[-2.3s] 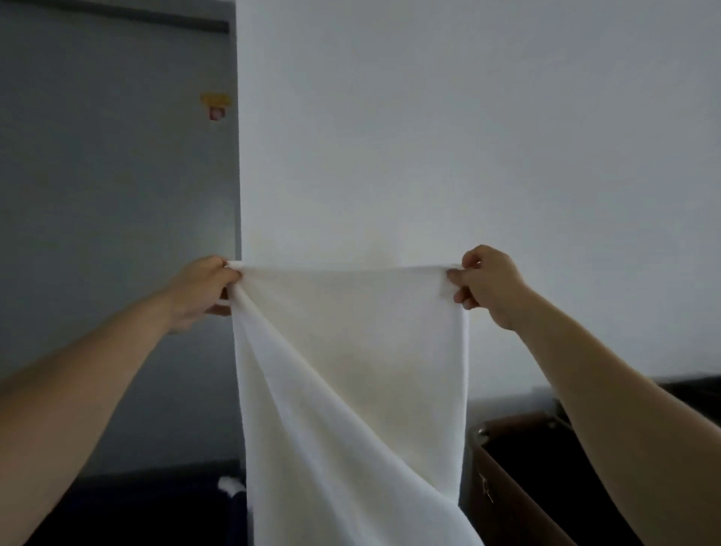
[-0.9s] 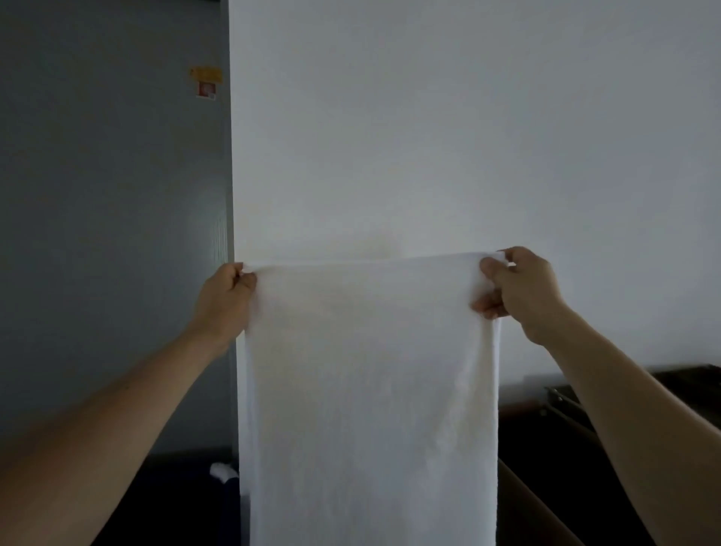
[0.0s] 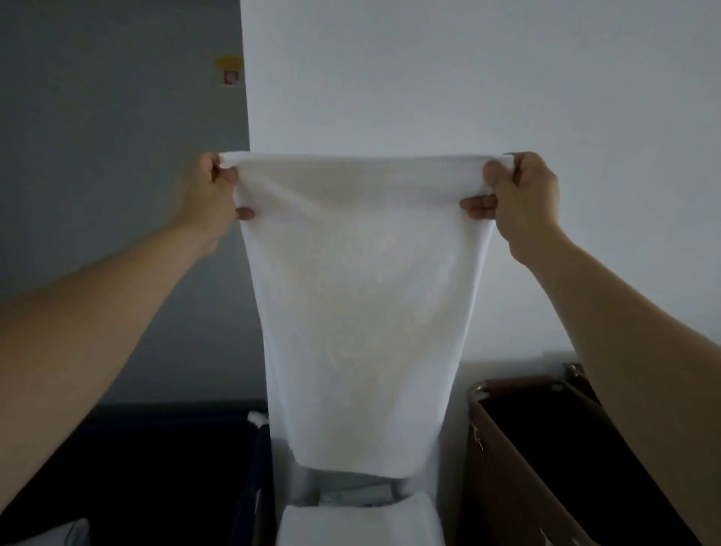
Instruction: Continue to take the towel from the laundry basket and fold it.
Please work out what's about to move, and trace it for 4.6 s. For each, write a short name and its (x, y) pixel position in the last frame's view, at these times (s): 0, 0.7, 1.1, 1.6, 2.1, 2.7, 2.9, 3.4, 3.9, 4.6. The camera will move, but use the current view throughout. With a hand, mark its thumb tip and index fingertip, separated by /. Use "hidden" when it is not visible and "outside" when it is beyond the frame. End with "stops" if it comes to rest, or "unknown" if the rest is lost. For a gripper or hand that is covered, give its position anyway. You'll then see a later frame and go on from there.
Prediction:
white towel: (363, 306) outside outside outside outside outside outside outside outside (353, 484)
left hand: (229, 166)/(233, 166) outside outside outside (290, 473)/(289, 480) outside outside outside outside (273, 467)/(273, 460)
right hand: (491, 168)/(492, 167) outside outside outside (430, 475)/(434, 479) outside/(449, 542) outside outside outside (437, 458)/(443, 449)

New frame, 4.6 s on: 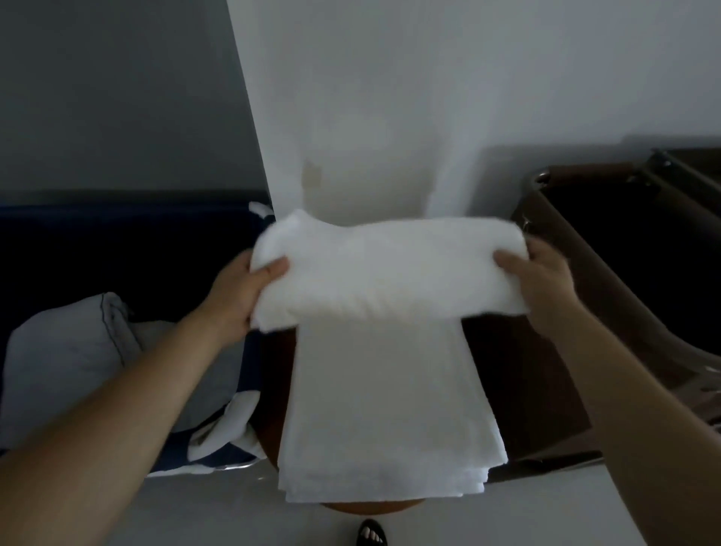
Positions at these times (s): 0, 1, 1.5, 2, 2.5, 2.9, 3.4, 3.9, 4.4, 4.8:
white towel: (389, 270) (381, 373) (384, 381) (402, 330) stops
white towel: (216, 388) (216, 388) (216, 388) (216, 388) (216, 388) (216, 388) (216, 388) (216, 388) (198, 366) (167, 330)
left hand: (287, 250)/(286, 243) (310, 395)/(272, 383) (369, 421)/(350, 376) (358, 381)/(339, 340) (330, 336)/(311, 301) (205, 309)/(182, 282) (168, 348)/(163, 336) (191, 399)/(186, 382) (174, 398)/(178, 360) (167, 338)/(169, 315)
right hand: (492, 246)/(498, 237) (481, 405)/(498, 397) (406, 410)/(419, 370) (397, 387)/(408, 349) (364, 351)/(374, 315) (232, 297)/(240, 262) (191, 361)/(205, 332) (215, 429)/(219, 395) (194, 377)/(194, 379) (155, 313)/(154, 309)

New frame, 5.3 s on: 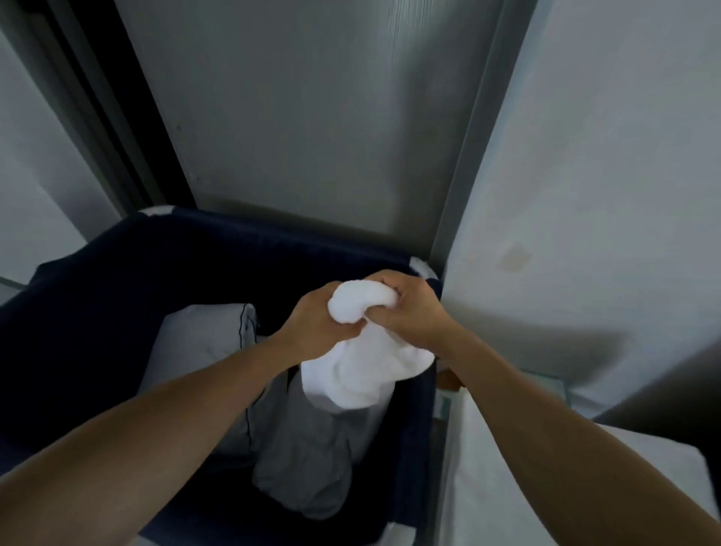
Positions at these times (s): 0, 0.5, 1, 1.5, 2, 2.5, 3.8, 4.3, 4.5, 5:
white towel: (358, 355) (305, 361) (330, 311) (568, 225) outside outside outside outside outside outside
left hand: (366, 328)/(362, 290) (346, 263)/(339, 248) (346, 143)/(330, 135) outside outside outside outside outside outside outside
right hand: (363, 310)/(356, 291) (320, 367)/(373, 275) (343, 268)/(355, 243) outside outside outside outside outside outside outside

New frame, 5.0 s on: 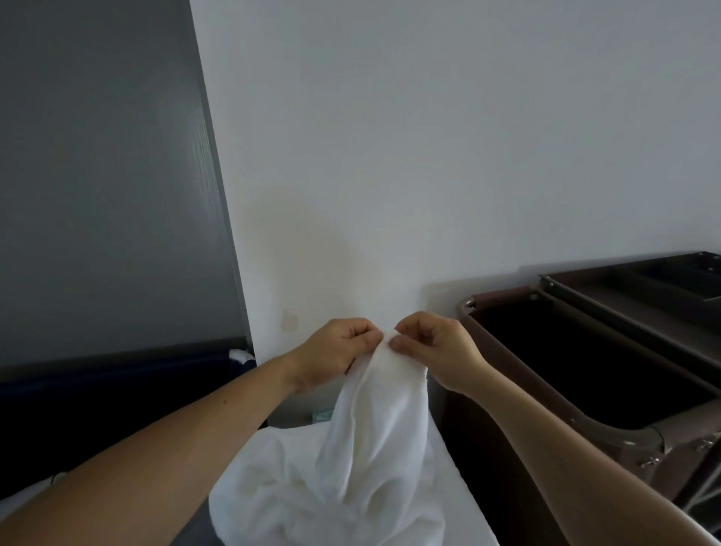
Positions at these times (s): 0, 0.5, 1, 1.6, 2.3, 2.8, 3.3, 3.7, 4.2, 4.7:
white towel: (355, 462) (354, 456) (354, 448) (346, 439) (363, 356) (400, 284) (422, 285) (413, 304) (380, 334) (373, 378)
left hand: (382, 331)/(384, 350) (378, 326)/(385, 336) (383, 344)/(377, 325) (362, 304)/(359, 320) (340, 296)/(336, 294) (320, 227)/(319, 254) (338, 310)/(329, 324) (296, 307)/(310, 308) (310, 266)/(311, 275) (364, 285)/(363, 295)
right hand: (389, 341)/(395, 337) (383, 329)/(392, 330) (392, 301)/(389, 301) (383, 293)/(401, 321) (419, 138)/(422, 163) (473, 34)/(484, 73) (492, 0)/(493, 44) (502, 52)/(494, 73) (453, 113)/(449, 128) (373, 269)/(385, 285)

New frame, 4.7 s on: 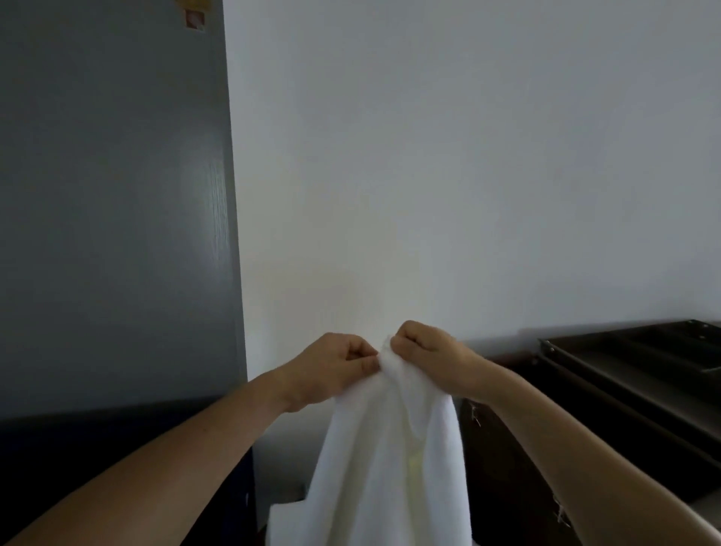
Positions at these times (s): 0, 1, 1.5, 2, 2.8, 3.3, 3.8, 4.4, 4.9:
white towel: (389, 456) (423, 394) (382, 449) (367, 460) (382, 347) (383, 358) (352, 412) (367, 314) (353, 323)
left hand: (380, 355)/(378, 365) (284, 341)/(296, 349) (375, 326)/(382, 336) (369, 336)/(376, 357) (361, 219)/(373, 212) (321, 203)/(326, 204) (270, 274)/(269, 275) (234, 167)/(234, 168) (227, 170)/(231, 174)
right hand: (389, 340)/(401, 357) (492, 249)/(493, 267) (393, 332)/(396, 347) (377, 355)/(371, 358) (398, 281)/(388, 261) (453, 334)/(467, 317) (444, 385)/(451, 370) (475, 190)/(492, 187) (495, 159)/(495, 166)

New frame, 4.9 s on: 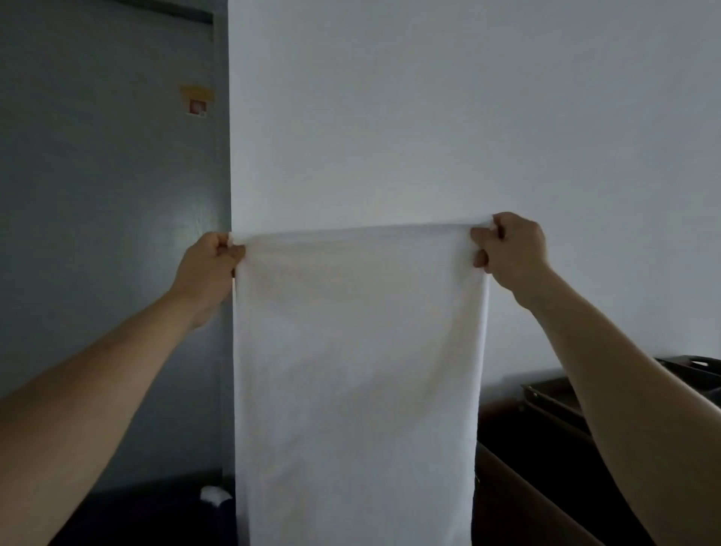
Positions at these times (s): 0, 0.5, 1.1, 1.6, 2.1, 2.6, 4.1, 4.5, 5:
white towel: (360, 383) (363, 427) (374, 490) (377, 322) (436, 509) outside outside outside outside
left hand: (239, 243)/(242, 246) (237, 285)/(235, 278) (268, 350)/(269, 349) (248, 188)/(241, 178) (228, 395)/(224, 379) outside outside outside outside
right hand: (477, 233)/(477, 238) (472, 269)/(479, 263) (466, 347)/(473, 342) (480, 203)/(485, 202) (567, 351)/(580, 349) outside (422, 531)/(426, 530) outside outside

